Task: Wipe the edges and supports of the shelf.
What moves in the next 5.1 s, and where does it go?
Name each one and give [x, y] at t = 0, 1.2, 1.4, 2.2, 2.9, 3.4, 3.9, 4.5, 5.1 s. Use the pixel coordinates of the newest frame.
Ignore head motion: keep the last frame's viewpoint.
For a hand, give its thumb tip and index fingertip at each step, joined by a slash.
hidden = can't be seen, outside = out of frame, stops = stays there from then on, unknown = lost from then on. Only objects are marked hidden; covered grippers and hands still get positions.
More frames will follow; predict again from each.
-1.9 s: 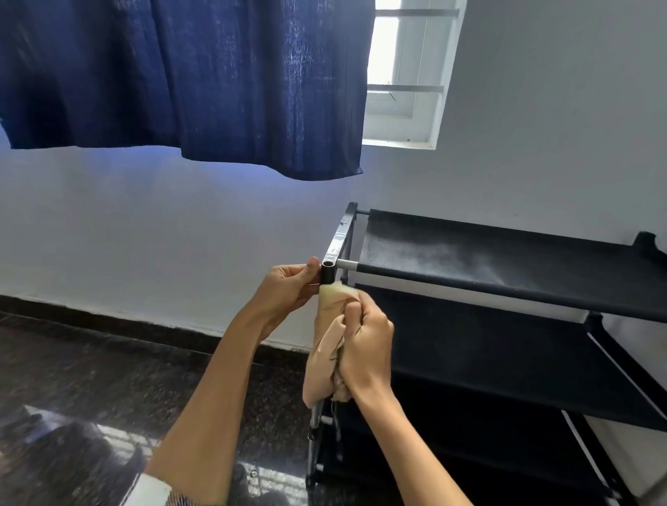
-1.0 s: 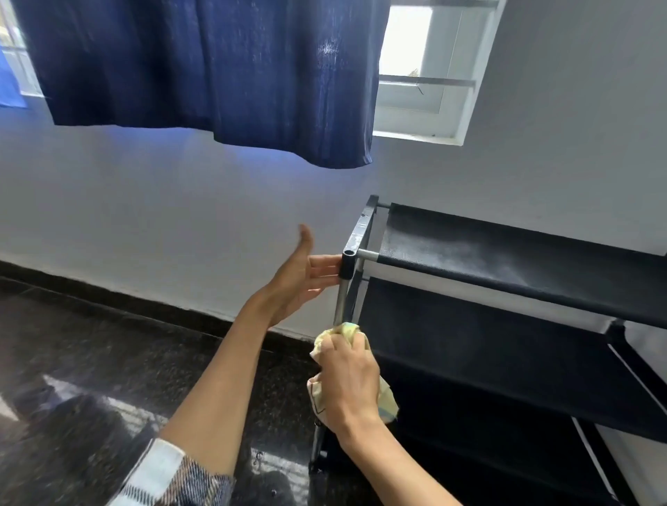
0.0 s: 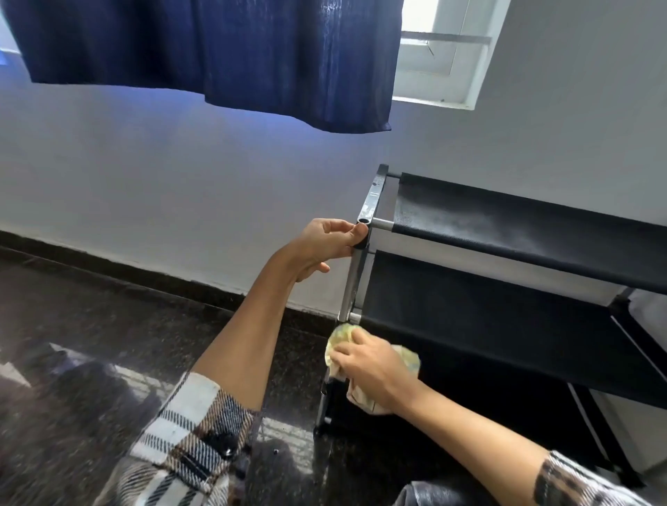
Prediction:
pale yellow cleaning cloth: [365, 365] [350, 310] [346, 350] [364, 427] [357, 328] [335, 346] [356, 358] [346, 343] [337, 358]
left hand: [370, 229]/[365, 235] [373, 230]/[365, 236] [373, 232]/[366, 235] [349, 230]/[357, 245] [300, 296]/[340, 319] [295, 300]/[339, 324] stops
right hand: [343, 372]/[340, 367] [334, 312]/[327, 297] [333, 346]/[322, 337] [337, 379]/[332, 385] [344, 334]/[329, 321] [329, 354]/[328, 328] [364, 345]/[351, 323] [352, 339]/[344, 316] [353, 341]/[343, 321]

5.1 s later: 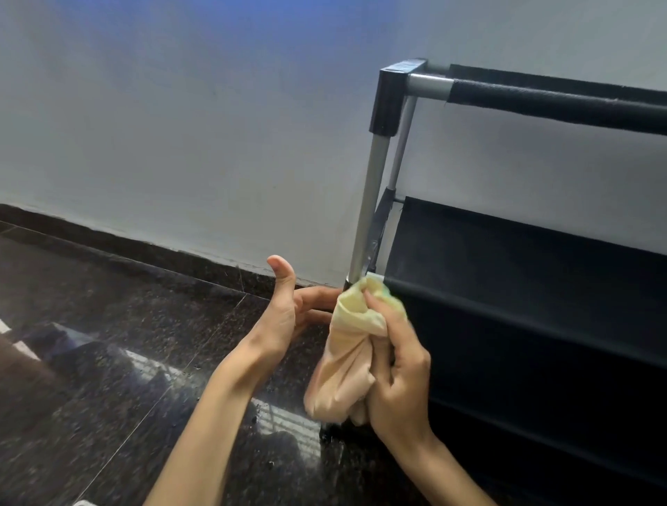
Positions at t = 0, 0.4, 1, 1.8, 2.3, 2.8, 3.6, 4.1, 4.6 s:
pale yellow cleaning cloth: [350, 346] [351, 317] [347, 327] [349, 380] [334, 395] [324, 400] [331, 396] [334, 424] [350, 455]
left hand: [277, 258]/[360, 299] [275, 257]/[367, 301] [270, 266]/[353, 308] [274, 325]/[351, 347] [267, 338]/[337, 360] [271, 339]/[340, 359] [269, 346]/[335, 367] [266, 347]/[330, 376] [274, 348]/[330, 383]
right hand: [376, 320]/[360, 289] [361, 320]/[357, 282] [345, 334]/[330, 315] [324, 395]/[324, 366] [325, 420]/[318, 380] [313, 419]/[309, 374] [326, 410]/[316, 384] [324, 436]/[315, 407] [330, 474]/[332, 453]

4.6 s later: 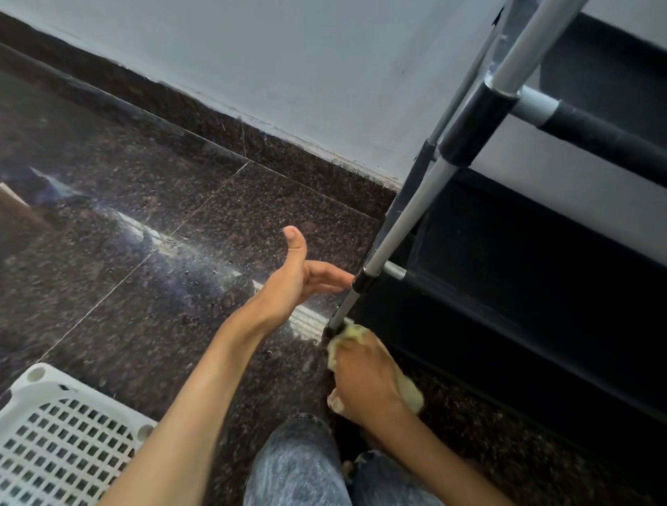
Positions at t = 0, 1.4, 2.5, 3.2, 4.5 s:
pale yellow cleaning cloth: [360, 360] [337, 390] hidden hidden hidden
left hand: [289, 226]/[359, 285] [357, 285]/[366, 304] unknown

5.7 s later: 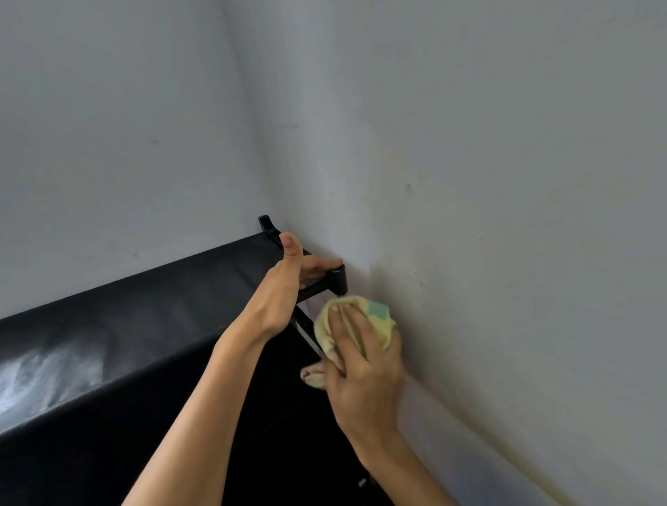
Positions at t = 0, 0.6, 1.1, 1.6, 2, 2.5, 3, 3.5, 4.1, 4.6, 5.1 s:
pale yellow cleaning cloth: [349, 332] [351, 354] [359, 386] [360, 393] [355, 425] [370, 415] [368, 412] [373, 445] [395, 498] [369, 485] [361, 468]
left hand: [282, 235]/[345, 258] [285, 237]/[344, 257] [283, 232]/[344, 257] [283, 233]/[342, 255] [315, 249]/[335, 255] [356, 355]/[359, 343] [352, 353]/[361, 362] [351, 356]/[358, 356] stops
right hand: [332, 348]/[334, 309] [348, 357]/[351, 329] [355, 395]/[353, 366] [348, 396]/[346, 372] [371, 405]/[359, 403] [362, 428]/[357, 395] [368, 414]/[372, 385] [378, 430]/[376, 404] [393, 493]/[383, 472] [381, 455]/[370, 446] [359, 462]/[355, 437]

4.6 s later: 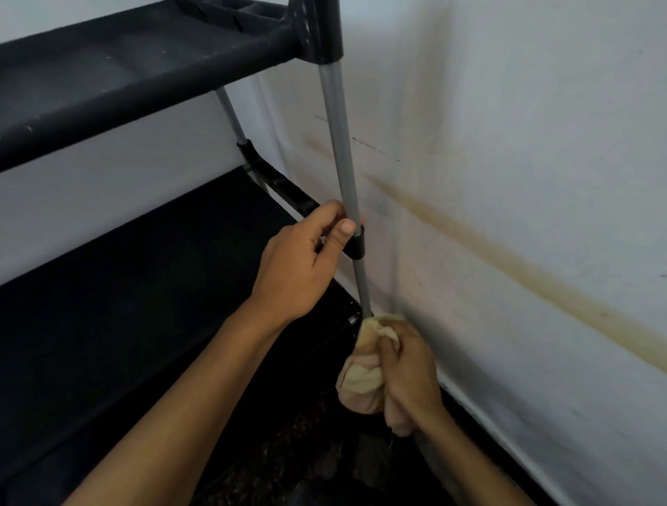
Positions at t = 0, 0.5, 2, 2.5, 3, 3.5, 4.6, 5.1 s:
pale yellow cleaning cloth: [372, 367] [362, 351] [392, 388] [367, 373] [369, 369] [369, 367] [361, 379] [363, 403]
left hand: [352, 214]/[356, 219] [348, 216]/[356, 221] [362, 321]/[373, 307] [361, 315]/[368, 316] [360, 310]/[364, 317] [361, 309]/[360, 320] [357, 308]/[356, 320] [356, 309]/[353, 323]
right hand: [386, 336]/[373, 327] [361, 347]/[355, 319] [389, 394]/[380, 364] [360, 375]/[353, 353] [367, 374]/[375, 349] [371, 413]/[371, 379] [367, 367]/[373, 366] [359, 362]/[367, 361]

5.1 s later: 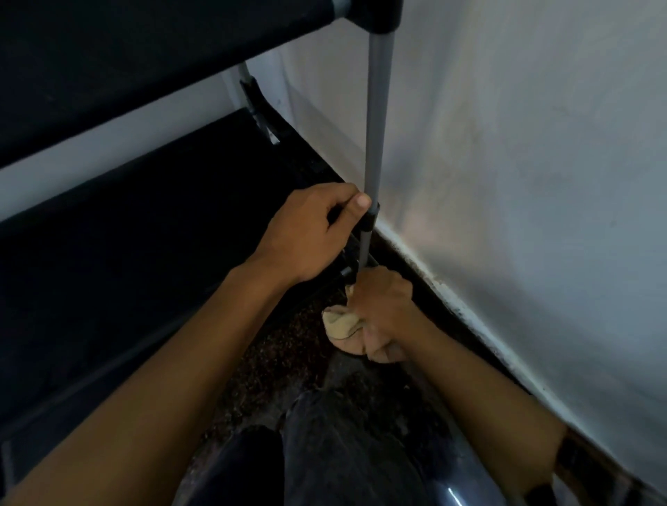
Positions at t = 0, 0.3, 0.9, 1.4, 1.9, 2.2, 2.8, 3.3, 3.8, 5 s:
pale yellow cleaning cloth: [354, 329] [352, 326] [351, 338] [365, 342] [381, 356] [340, 341] hidden hidden hidden hidden
left hand: [364, 192]/[356, 220] [365, 193]/[358, 217] [364, 195]/[362, 216] [356, 203]/[368, 202] [230, 198]/[262, 180] outside unknown
right hand: [353, 280]/[362, 281] [356, 288]/[367, 288] [354, 295]/[365, 294] [364, 300]/[375, 300] [377, 316]/[375, 321] [350, 285]/[307, 251] unknown

